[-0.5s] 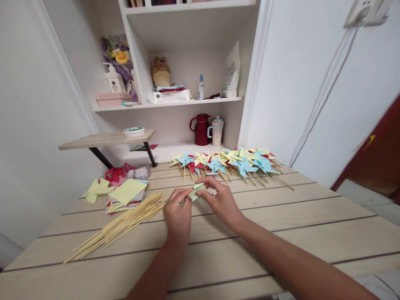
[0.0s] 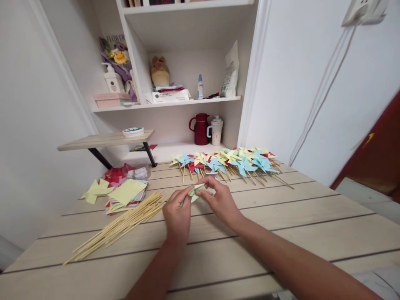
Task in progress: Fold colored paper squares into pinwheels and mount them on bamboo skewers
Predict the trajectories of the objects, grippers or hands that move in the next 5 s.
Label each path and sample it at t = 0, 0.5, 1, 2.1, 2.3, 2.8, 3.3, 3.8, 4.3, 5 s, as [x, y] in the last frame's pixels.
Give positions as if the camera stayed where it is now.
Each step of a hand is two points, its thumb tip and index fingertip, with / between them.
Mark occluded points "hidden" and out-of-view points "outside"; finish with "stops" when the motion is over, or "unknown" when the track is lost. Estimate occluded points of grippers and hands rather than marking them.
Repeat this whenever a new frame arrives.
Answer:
light green paper pinwheel: [195, 193] [199, 192] [196, 193] [198, 194] [198, 194] [201, 196] [200, 196] [199, 196] [197, 195] [185, 185]
left hand: [189, 194]/[195, 187] [187, 197]/[200, 190] [194, 192]/[196, 188] [195, 192]/[197, 187] [195, 193]/[197, 187] [190, 198]/[203, 190] [197, 192]/[198, 186] [195, 193]/[197, 187] [190, 198]/[198, 188] [183, 184]/[182, 180]
right hand: [199, 191]/[198, 188] [202, 191]/[202, 191] [201, 190]/[196, 183] [198, 191]/[197, 175] [199, 192]/[196, 176] [205, 195]/[199, 190] [198, 193]/[194, 186] [197, 193]/[194, 187] [201, 195]/[196, 191] [204, 178]/[200, 181]

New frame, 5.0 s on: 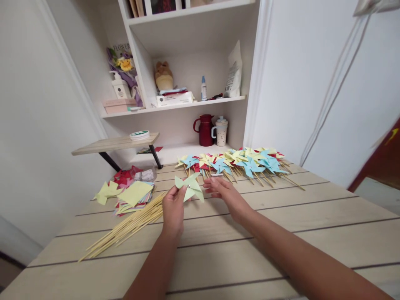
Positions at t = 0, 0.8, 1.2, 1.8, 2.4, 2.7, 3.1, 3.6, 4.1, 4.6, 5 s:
light green paper pinwheel: [190, 187] [201, 189] [196, 191] [198, 194] [199, 193] [201, 197] [203, 198] [205, 199] [209, 189] [211, 182] [210, 185]
left hand: [188, 186]/[187, 181] [196, 190]/[194, 184] [198, 192]/[196, 190] [187, 198]/[198, 191] [189, 194]/[193, 184] [188, 196]/[199, 194] [192, 195]/[200, 193] [193, 196]/[201, 194] [200, 195]/[200, 181] [148, 189]/[151, 185] [172, 208]/[172, 206]
right hand: [209, 180]/[205, 182] [205, 188]/[210, 189] [203, 191]/[208, 193] [203, 194]/[202, 181] [211, 188]/[206, 192] [209, 192]/[205, 196] [207, 193]/[202, 195] [210, 192]/[201, 195] [219, 183]/[211, 184] [219, 179]/[219, 179] [216, 182]/[217, 181]

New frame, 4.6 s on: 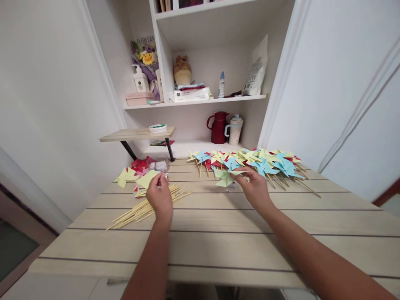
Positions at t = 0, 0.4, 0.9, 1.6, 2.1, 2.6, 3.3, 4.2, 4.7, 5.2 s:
light green paper pinwheel: [225, 177] [223, 180] [219, 186] [220, 191] [222, 197] stops
bamboo skewer: hidden hidden [184, 194] [198, 179] [201, 185] [208, 189] [208, 188] [214, 190] stops
left hand: [166, 176]/[168, 173] [185, 197]/[185, 195] [181, 194]/[183, 197] [198, 182]/[199, 177] [204, 186]/[206, 184] [209, 189]/[212, 191] [208, 189]/[210, 188] [210, 192]/[215, 191] stops
right hand: [234, 175]/[233, 175] [231, 177]/[231, 176] [225, 182]/[225, 182] [226, 186]/[222, 187] [229, 190]/[223, 191] [229, 190]/[222, 191] [230, 190]/[223, 191] stops

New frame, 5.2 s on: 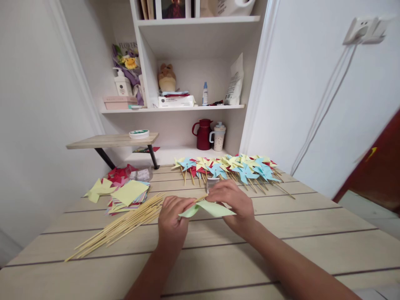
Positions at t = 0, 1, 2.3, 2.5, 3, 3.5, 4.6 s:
light green paper pinwheel: [204, 208] [205, 207] [209, 202] [209, 202] [211, 205] [207, 203] [170, 185]
bamboo skewer: [197, 201] [197, 201] [198, 201] [198, 201] [200, 203] [199, 201] [179, 214]
left hand: [190, 204]/[197, 203] [185, 206]/[196, 201] [190, 208]/[197, 201] [190, 209]/[197, 202] [192, 209]/[198, 202] [190, 206]/[199, 202] [178, 195]/[176, 192]
right hand: [214, 200]/[207, 201] [214, 200]/[206, 201] [214, 199]/[209, 187] [208, 206]/[208, 186] [214, 197]/[210, 198] [213, 195]/[208, 196] [186, 218]/[185, 211]

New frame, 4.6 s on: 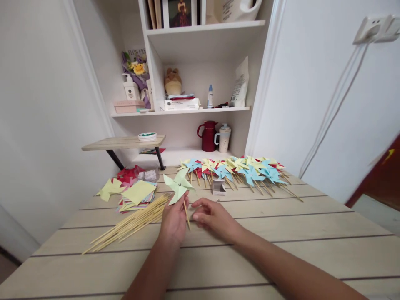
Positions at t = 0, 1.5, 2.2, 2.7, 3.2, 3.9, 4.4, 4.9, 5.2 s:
light green paper pinwheel: [178, 185] [233, 166] [233, 170] stops
bamboo skewer: [186, 213] [239, 183] [238, 190] stops
yellow paper squares: [139, 192] [139, 192] [139, 192] [139, 192] [139, 192] [139, 192] [139, 187] [130, 180] [145, 186]
left hand: [185, 195]/[184, 192] [219, 227]/[224, 230] [217, 227]/[223, 231] [214, 226]/[219, 228] [196, 229]/[200, 233] [146, 194]/[147, 187] [134, 196]/[141, 192] [135, 182]/[141, 183] [145, 190]/[148, 193]
right hand: [194, 217]/[193, 210] [242, 192]/[245, 199] [240, 186]/[245, 190] [208, 195]/[217, 204] [201, 215]/[203, 220] stops

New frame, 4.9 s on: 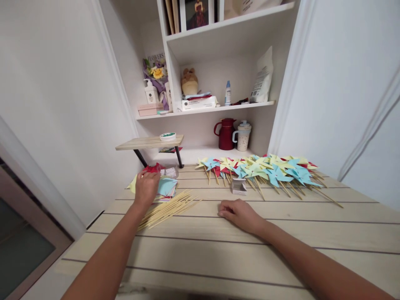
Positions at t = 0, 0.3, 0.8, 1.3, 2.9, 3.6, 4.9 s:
yellow paper squares: [156, 176] [169, 182] [167, 183] [167, 184] hidden [185, 169] [194, 193]
red-topped bunch of paper squares: hidden hidden hidden hidden hidden [197, 178] [217, 186]
left hand: [159, 178]/[164, 179] [168, 186]/[170, 188] [167, 193]/[170, 188] [165, 192]/[168, 189] unknown
right hand: [222, 214]/[223, 217] [222, 213]/[223, 217] [222, 214]/[224, 218] [223, 214]/[224, 218] [217, 207]/[217, 209] [207, 188]/[210, 179] [219, 181]/[217, 181]

